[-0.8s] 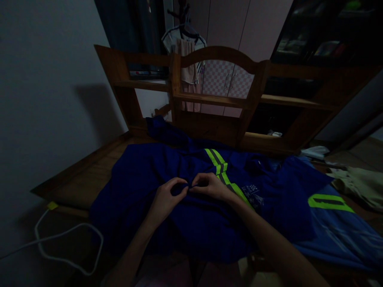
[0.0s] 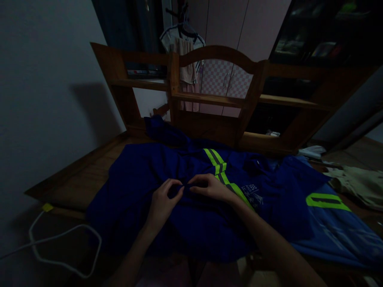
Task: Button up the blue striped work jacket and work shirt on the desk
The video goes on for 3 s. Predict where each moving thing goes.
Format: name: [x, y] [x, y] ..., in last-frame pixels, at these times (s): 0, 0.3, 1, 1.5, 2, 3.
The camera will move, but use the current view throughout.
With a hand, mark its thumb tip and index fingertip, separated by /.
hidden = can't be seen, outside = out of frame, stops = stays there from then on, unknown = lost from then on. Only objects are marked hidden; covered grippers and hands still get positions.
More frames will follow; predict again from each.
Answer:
dark blue work jacket with neon stripes: [199, 197] [196, 197] [190, 205] [185, 213] [182, 215] [180, 211]
left hand: [182, 187]/[182, 185] [172, 183]/[172, 182] [187, 175]/[183, 171] [221, 190]/[219, 186] [219, 191]/[218, 187] [213, 186]/[212, 181]
right hand: [192, 189]/[189, 185] [213, 183]/[210, 177] [225, 186]/[226, 182] [223, 190]/[222, 187] [223, 193]/[221, 189] [218, 189]/[216, 189]

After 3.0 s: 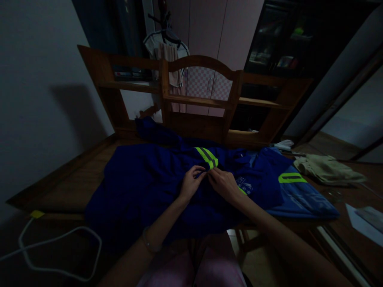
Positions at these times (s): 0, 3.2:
dark blue work jacket with neon stripes: [184, 188] [95, 152]
left hand: [207, 173]/[206, 169] [211, 205]/[207, 207]

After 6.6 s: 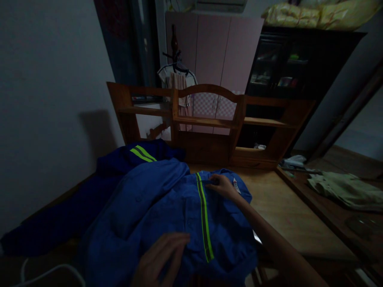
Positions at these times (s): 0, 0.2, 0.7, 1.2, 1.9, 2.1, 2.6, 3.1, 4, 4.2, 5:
light blue work shirt with neon stripe: [174, 222] [174, 220] [180, 209] [182, 207] [181, 212] [181, 212] [181, 213] [181, 211] [181, 212] [181, 213] [179, 223]
left hand: [188, 232]/[193, 223] [200, 200]/[205, 191] [201, 198]/[203, 190] [202, 199]/[203, 189] [201, 198]/[202, 198] [202, 197]/[203, 197] [202, 196]/[201, 196] [201, 196]/[201, 193] [202, 201]/[202, 194] [188, 200]/[182, 189] [182, 205]/[182, 202]
right hand: [207, 185]/[208, 182] [210, 195]/[209, 193] [208, 191]/[206, 190] [207, 193]/[207, 192] [208, 196]/[207, 192] [208, 196]/[207, 191] [208, 195]/[206, 191] [208, 195]/[205, 193] [211, 193]/[211, 193] [212, 194]/[211, 185] [217, 189]/[215, 187]

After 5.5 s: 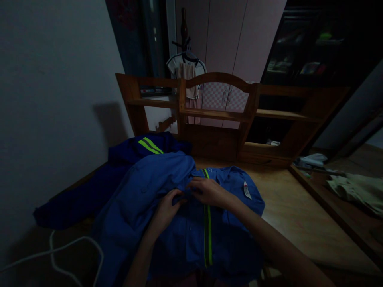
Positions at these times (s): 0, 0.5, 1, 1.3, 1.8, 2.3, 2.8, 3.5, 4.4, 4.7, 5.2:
left hand: [185, 199]/[185, 196] [185, 198]/[186, 197] [186, 198]/[186, 198] [183, 194]/[184, 192] [185, 193]/[184, 192] [184, 197]/[183, 192] [184, 199]/[185, 192] [187, 194]/[186, 193] [186, 195]/[186, 192] [185, 196]/[186, 194] [180, 221]/[183, 212]
right hand: [196, 192]/[187, 188] [194, 199]/[190, 194] [194, 198]/[189, 195] [193, 196]/[190, 196] [192, 200]/[188, 201] [193, 195]/[188, 188] [191, 197]/[186, 190] [193, 195]/[191, 193] [193, 197]/[191, 195] [192, 196]/[192, 194] [210, 171]/[211, 171]

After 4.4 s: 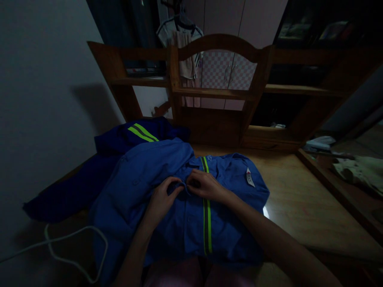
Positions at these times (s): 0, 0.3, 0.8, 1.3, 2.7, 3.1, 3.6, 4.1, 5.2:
left hand: [182, 186]/[182, 182] [181, 186]/[183, 184] [175, 215]/[177, 206] [177, 185]/[176, 178] [175, 192]/[177, 188] [176, 195]/[177, 190] [176, 194]/[177, 186] [174, 196]/[174, 191] [160, 187]/[160, 183]
right hand: [190, 187]/[188, 185] [190, 186]/[189, 184] [209, 159]/[210, 159] [210, 160]/[208, 156] [185, 192]/[183, 191] [185, 192]/[185, 191] [183, 192]/[183, 190] [185, 195]/[179, 193] [196, 172]/[193, 169]

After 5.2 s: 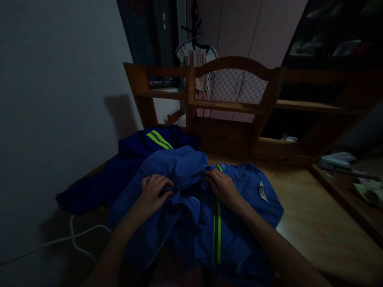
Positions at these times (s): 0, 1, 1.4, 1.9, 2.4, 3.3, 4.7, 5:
left hand: [173, 191]/[173, 187] [184, 204]/[183, 203] [182, 205]/[181, 203] [180, 206]/[182, 202] [182, 203]/[184, 199] [183, 205]/[181, 203] stops
right hand: [207, 180]/[205, 177] [194, 205]/[188, 199] [193, 205]/[188, 202] [194, 206]/[189, 204] [190, 208]/[189, 205] [193, 207]/[186, 207] [191, 206]/[187, 206] [189, 207]/[189, 206]

